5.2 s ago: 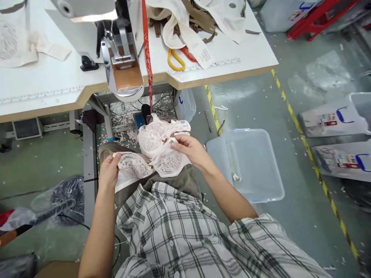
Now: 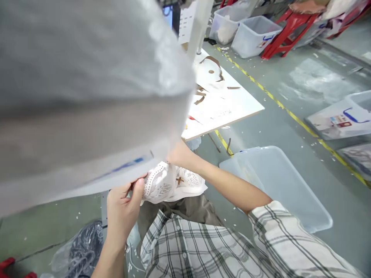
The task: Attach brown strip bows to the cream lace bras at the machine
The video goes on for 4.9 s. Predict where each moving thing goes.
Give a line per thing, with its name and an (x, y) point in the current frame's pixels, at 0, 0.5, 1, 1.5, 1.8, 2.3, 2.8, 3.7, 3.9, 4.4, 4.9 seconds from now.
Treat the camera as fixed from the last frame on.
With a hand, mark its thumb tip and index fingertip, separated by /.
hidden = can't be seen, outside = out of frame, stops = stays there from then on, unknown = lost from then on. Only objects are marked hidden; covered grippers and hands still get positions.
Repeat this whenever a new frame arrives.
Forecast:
cream lace bra with brown straps: (171, 182) (166, 185) (165, 184) (169, 187) (183, 202) (195, 213) (195, 206) (193, 207) (194, 206) (199, 232) (198, 232)
left hand: (141, 180)/(144, 175) (139, 180)/(144, 174) (135, 179)/(139, 175) (139, 181)/(137, 178) (159, 194)/(155, 189) (173, 194)/(179, 195) (172, 227)/(179, 239) (179, 247)/(178, 251) (179, 249)/(180, 254) (157, 191)/(167, 196) (161, 184)/(168, 192)

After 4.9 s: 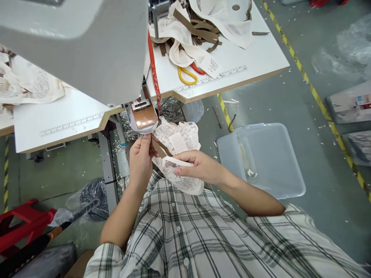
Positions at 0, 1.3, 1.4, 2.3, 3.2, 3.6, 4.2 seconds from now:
cream lace bra with brown straps: (180, 171) (202, 150) (192, 140) (174, 144) stops
cream lace bra with brown straps: (223, 15) (223, 15) (223, 15) (223, 15) (243, 91) (268, 184) (169, 180)
left hand: (149, 132)/(156, 142) (140, 152)/(144, 146) (130, 150)/(132, 142) (176, 151)/(173, 135) (179, 151)/(175, 128) (262, 165)/(232, 122) (136, 178)/(140, 171)
right hand: (171, 171)/(162, 167) (257, 125)/(244, 103) (250, 107)/(245, 83) (209, 88)/(203, 85) unknown

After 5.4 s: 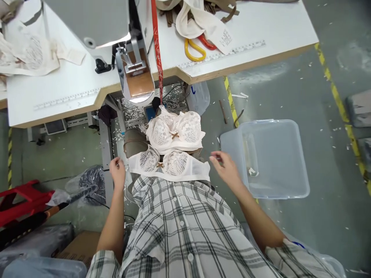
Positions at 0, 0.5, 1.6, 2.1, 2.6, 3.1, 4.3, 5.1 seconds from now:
cream lace bra with brown straps: (167, 165) (169, 168) (166, 154) (167, 144) (149, 108) (154, 95) (159, 93) (161, 92)
left hand: (124, 158)/(122, 156) (164, 153)/(166, 154) (168, 137)/(165, 149) (161, 114)/(155, 132) (123, 92)/(130, 86) (142, 103)/(135, 69) (145, 103)/(138, 74) (145, 102)/(138, 73)
right hand: (209, 158)/(208, 156) (179, 162)/(174, 162) (165, 134)/(159, 134) (156, 107)/(156, 114) (140, 57)/(140, 62) (134, 48)/(131, 55) (131, 41)/(133, 50) (131, 37)/(132, 45)

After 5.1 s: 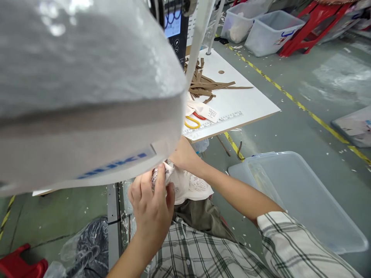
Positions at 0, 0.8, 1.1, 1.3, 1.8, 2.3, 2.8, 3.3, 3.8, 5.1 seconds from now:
cream lace bra with brown straps: (183, 184) (169, 188) (168, 187) (166, 186) (184, 198) (207, 204) (216, 215) (211, 215) (205, 209) (178, 204)
left hand: (167, 183)/(162, 166) (143, 176)/(146, 171) (135, 175)/(142, 172) (132, 174)/(139, 173) (153, 191)/(155, 192) (180, 200)/(189, 210) (193, 261)/(189, 277) (188, 262)/(183, 276) (181, 236)/(184, 242) (160, 221)/(164, 225)
right hand: (157, 146)/(157, 149) (165, 171)/(169, 162) (164, 170)/(167, 161) (163, 171)/(167, 161) (175, 181)/(173, 174) (214, 209)/(206, 212) (231, 214)/(227, 221) (226, 215)/(222, 221) (224, 217)/(220, 221) (193, 125)/(196, 118)

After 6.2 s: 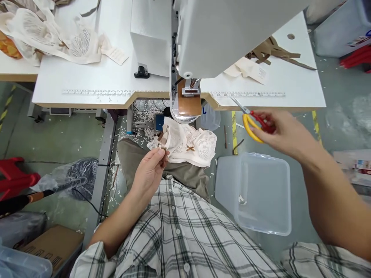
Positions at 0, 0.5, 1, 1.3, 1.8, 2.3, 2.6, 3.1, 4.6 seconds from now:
cream lace bra with brown straps: (183, 145) (184, 142) (183, 141) (188, 139) (192, 137) (192, 137) (193, 137) (189, 136) (182, 138)
yellow and red handled scissors: (250, 119) (201, 164) (194, 161) (193, 159) (193, 156) (191, 157) (189, 157) (200, 153) (247, 77)
left hand: (165, 150)/(164, 153) (167, 150)/(167, 150) (169, 152)/(167, 148) (171, 151)/(169, 147) (171, 151)/(169, 148) (172, 152)/(170, 152) (170, 151)/(170, 152) (168, 149)/(166, 149) (133, 138)/(129, 141)
right hand: (248, 130)/(249, 117) (204, 179)/(202, 157) (196, 177)/(194, 153) (193, 176)/(191, 150) (188, 168)/(188, 148) (185, 164)/(185, 148) (184, 164)/(183, 148) (193, 159)/(194, 144) (244, 83)/(247, 73)

